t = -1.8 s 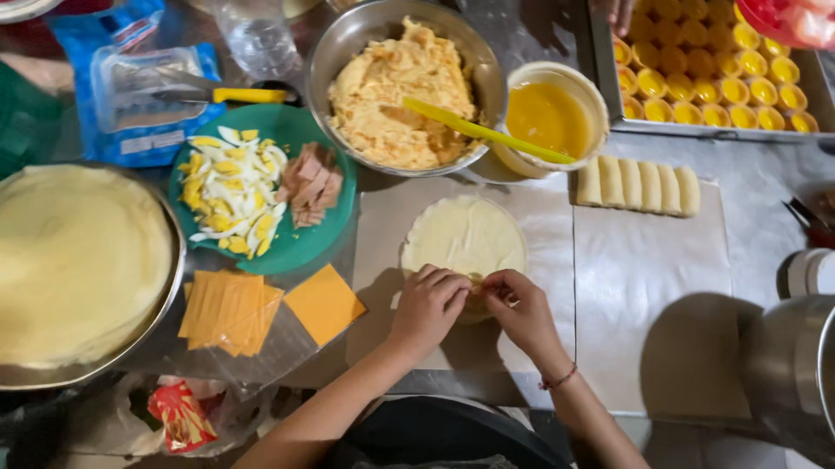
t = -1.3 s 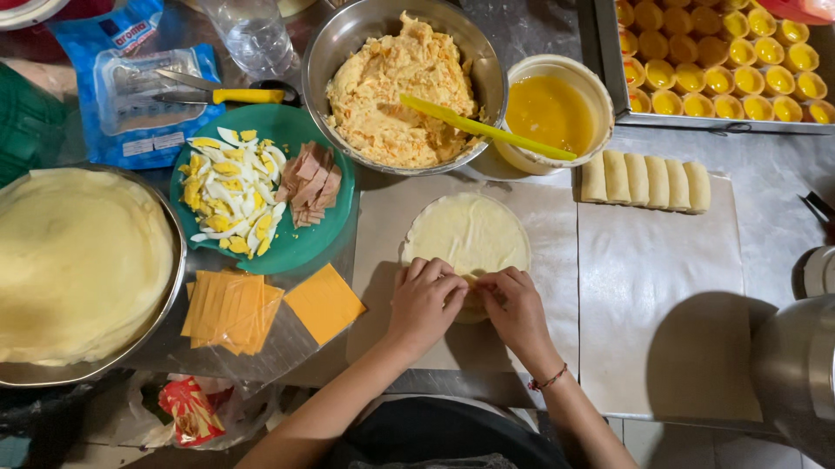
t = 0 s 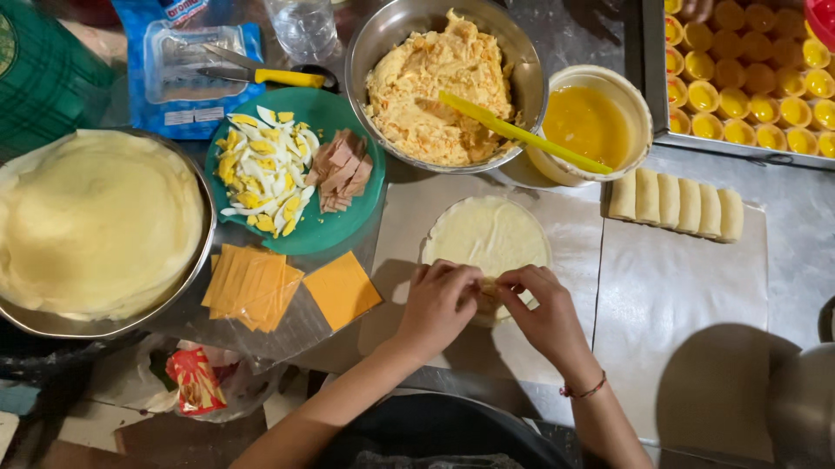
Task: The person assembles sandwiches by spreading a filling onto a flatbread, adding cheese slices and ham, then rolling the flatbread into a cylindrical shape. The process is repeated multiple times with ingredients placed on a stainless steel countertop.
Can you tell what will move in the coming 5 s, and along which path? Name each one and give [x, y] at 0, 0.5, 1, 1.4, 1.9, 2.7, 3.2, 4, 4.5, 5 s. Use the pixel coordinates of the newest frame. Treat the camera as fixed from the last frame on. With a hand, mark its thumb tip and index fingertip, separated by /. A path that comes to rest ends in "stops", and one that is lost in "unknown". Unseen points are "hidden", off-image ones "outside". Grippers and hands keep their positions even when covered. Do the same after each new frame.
sliver of boiled egg: hidden hidden hidden hidden hidden [264, 169] [485, 283] hidden hidden hidden
left hand: [470, 296]/[480, 280] [356, 202]/[354, 182] [310, 270]/[299, 246] [276, 282]/[270, 260] [279, 273]/[272, 254] [283, 277]/[280, 260] [449, 324]/[460, 314] [487, 300]/[480, 297] [487, 275]/[493, 261] [473, 286]/[501, 252]
right hand: [498, 293]/[497, 283] [384, 192]/[382, 183] [308, 164]/[304, 160] [250, 153]/[247, 150] [246, 177]/[240, 163] [267, 181]/[268, 160] [485, 285]/[481, 280] [499, 294]/[495, 271] [505, 285]/[502, 283] [506, 294]/[521, 244]

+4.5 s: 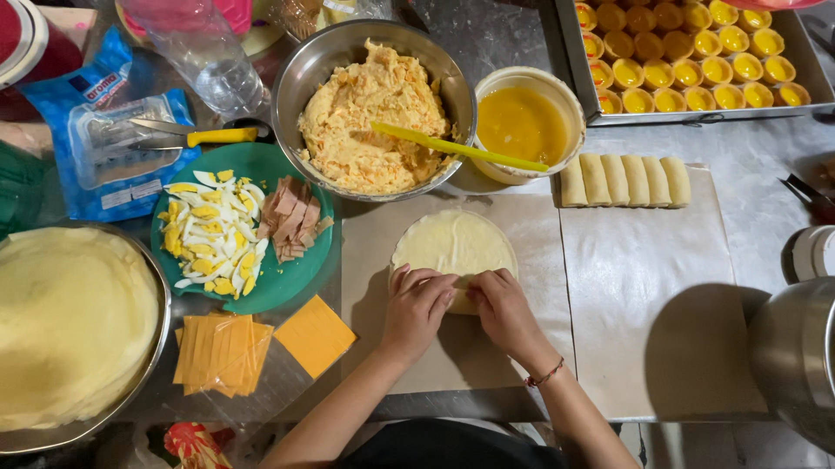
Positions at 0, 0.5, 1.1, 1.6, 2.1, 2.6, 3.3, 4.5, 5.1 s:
thin round flatbread wrapper: [454, 257] [453, 255] [452, 256] [454, 255] [456, 256] [455, 255] [455, 256] [437, 251] [445, 259]
left hand: [451, 291]/[454, 276] [442, 303]/[459, 267] [456, 307]/[463, 268] [439, 301]/[441, 246] [443, 324]/[414, 269] [454, 325]/[422, 267] [453, 324]/[424, 269] [478, 330]/[470, 280] [461, 317]/[425, 271]
right hand: [475, 295]/[470, 294] [475, 305]/[479, 254] [472, 304]/[469, 255] [456, 307]/[472, 249] [475, 325]/[506, 277] [458, 324]/[490, 277] [512, 286]/[514, 280] [485, 227]/[475, 211] [495, 228]/[480, 218]

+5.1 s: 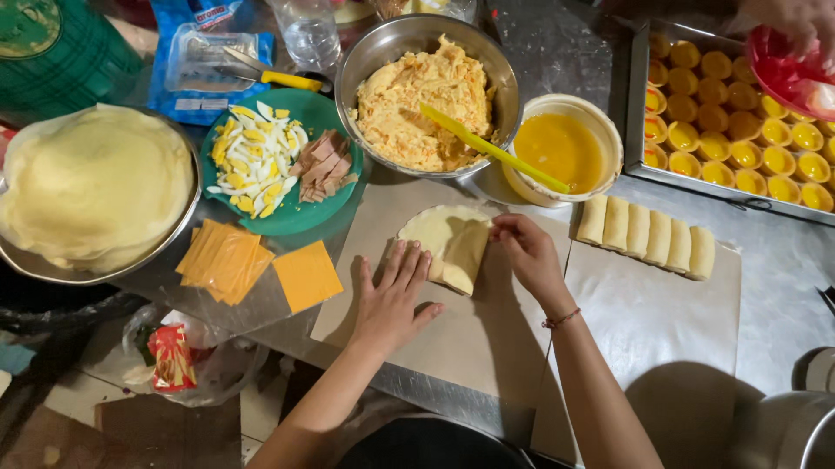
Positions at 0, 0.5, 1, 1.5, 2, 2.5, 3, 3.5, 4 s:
yellow-green plastic spatula: [485, 146] [485, 146] [485, 146] [485, 146] [506, 121] stops
left hand: [445, 305]/[427, 253] [412, 283]/[387, 253] [442, 266]/[441, 265] [450, 280]/[454, 273] [457, 285]/[460, 270] stops
right hand: [506, 235]/[494, 221] [401, 245]/[394, 238] [457, 243]/[452, 234] [476, 246]/[481, 226] [573, 144]/[568, 150] [534, 163]/[543, 159] [469, 235]/[451, 213] [498, 212]/[483, 203] [548, 170]/[543, 186]

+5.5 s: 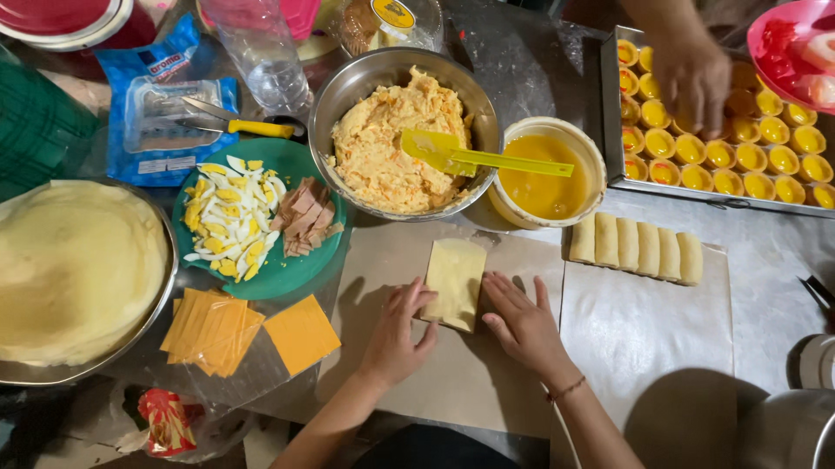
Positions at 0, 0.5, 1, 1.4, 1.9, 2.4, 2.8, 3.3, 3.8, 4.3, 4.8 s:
thin round flatbread wrapper: [454, 284] [452, 278] [452, 272] [452, 264] [456, 259] [450, 252] [453, 258] [458, 246] [476, 240] [475, 280] [522, 294]
left hand: [438, 325]/[427, 280] [442, 311]/[441, 264] [440, 298]/[442, 249] [440, 285]/[432, 242] [445, 272]/[450, 233] [446, 271]/[447, 218] [441, 272]/[451, 216] [444, 254]/[450, 229] [467, 251]/[473, 234] [473, 263]/[483, 269] [505, 279]/[518, 268]
right hand: [478, 322]/[477, 284] [453, 321]/[468, 270] [454, 309]/[471, 259] [462, 298]/[474, 250] [468, 281]/[483, 234] [457, 279]/[470, 227] [469, 279]/[475, 242] [472, 261]/[473, 237] [493, 236]/[490, 219] [505, 297]/[502, 259] [553, 303]/[549, 285]

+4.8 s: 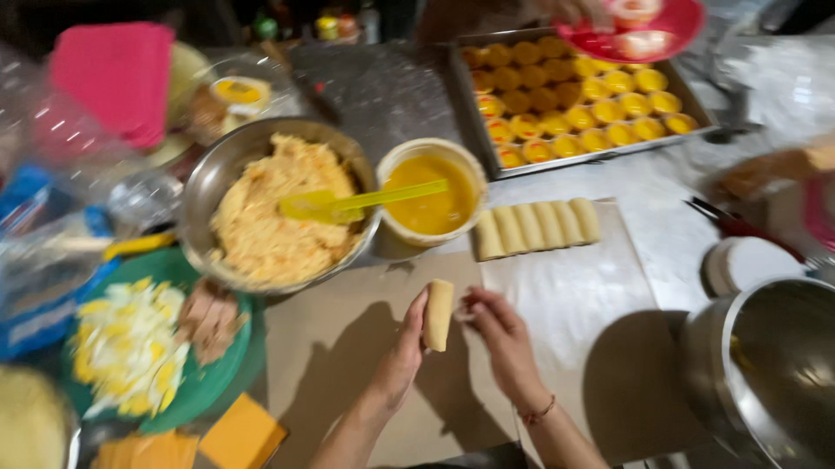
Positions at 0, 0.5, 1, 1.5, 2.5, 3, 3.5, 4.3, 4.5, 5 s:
thin round flatbread wrapper: [438, 314] [605, 239] [607, 210] stops
thin round flatbread wrapper: [20, 419] [20, 419] [20, 419] [20, 419] [20, 419] [20, 419] outside outside outside outside
left hand: [415, 308]/[434, 287] [484, 346]/[481, 307] [548, 337]/[549, 299] [585, 266]/[597, 229] [444, 388]/[437, 339] outside outside outside outside outside
right hand: [476, 308]/[470, 292] [598, 248]/[605, 234] [606, 218]/[614, 207] [611, 217]/[613, 207] [562, 229]/[575, 194] [184, 390]/[150, 392] outside outside outside outside

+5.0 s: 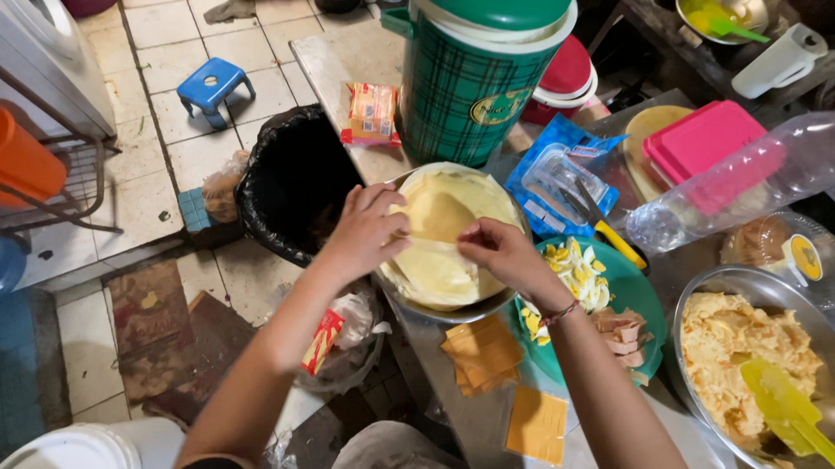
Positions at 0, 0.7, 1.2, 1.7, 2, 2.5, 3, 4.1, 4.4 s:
thin round flatbread wrapper: [449, 214] [471, 223] [547, 189] [654, 450] outside outside outside outside outside
yellow-green plastic spatula: [796, 417] [796, 417] [796, 417] [796, 417] [796, 417] [796, 417] [796, 417] outside outside
left hand: [409, 245]/[404, 234] [454, 206]/[450, 189] [552, 131]/[554, 133] [694, 421]/[689, 420] outside outside outside outside outside
right hand: [458, 253]/[457, 237] [509, 216]/[504, 217] [619, 213]/[616, 214] outside outside outside outside outside outside

